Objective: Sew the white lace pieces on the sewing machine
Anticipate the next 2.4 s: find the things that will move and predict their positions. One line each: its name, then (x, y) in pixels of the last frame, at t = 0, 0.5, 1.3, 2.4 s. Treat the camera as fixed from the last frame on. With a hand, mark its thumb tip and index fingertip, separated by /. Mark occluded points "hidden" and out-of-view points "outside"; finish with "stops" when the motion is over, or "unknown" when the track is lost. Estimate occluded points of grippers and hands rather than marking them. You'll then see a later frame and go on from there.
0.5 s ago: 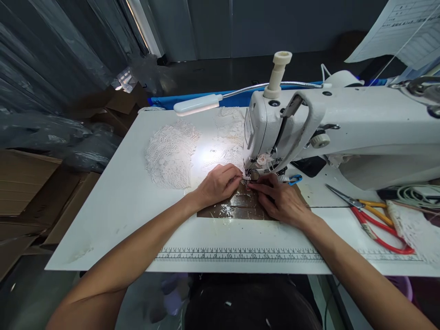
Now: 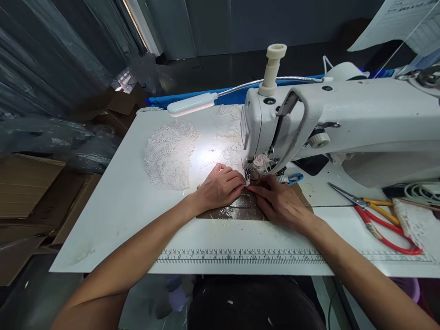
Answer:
right hand: (258, 197)/(247, 188) (264, 188)/(251, 179) (260, 195)/(246, 186) (268, 180)/(264, 171)

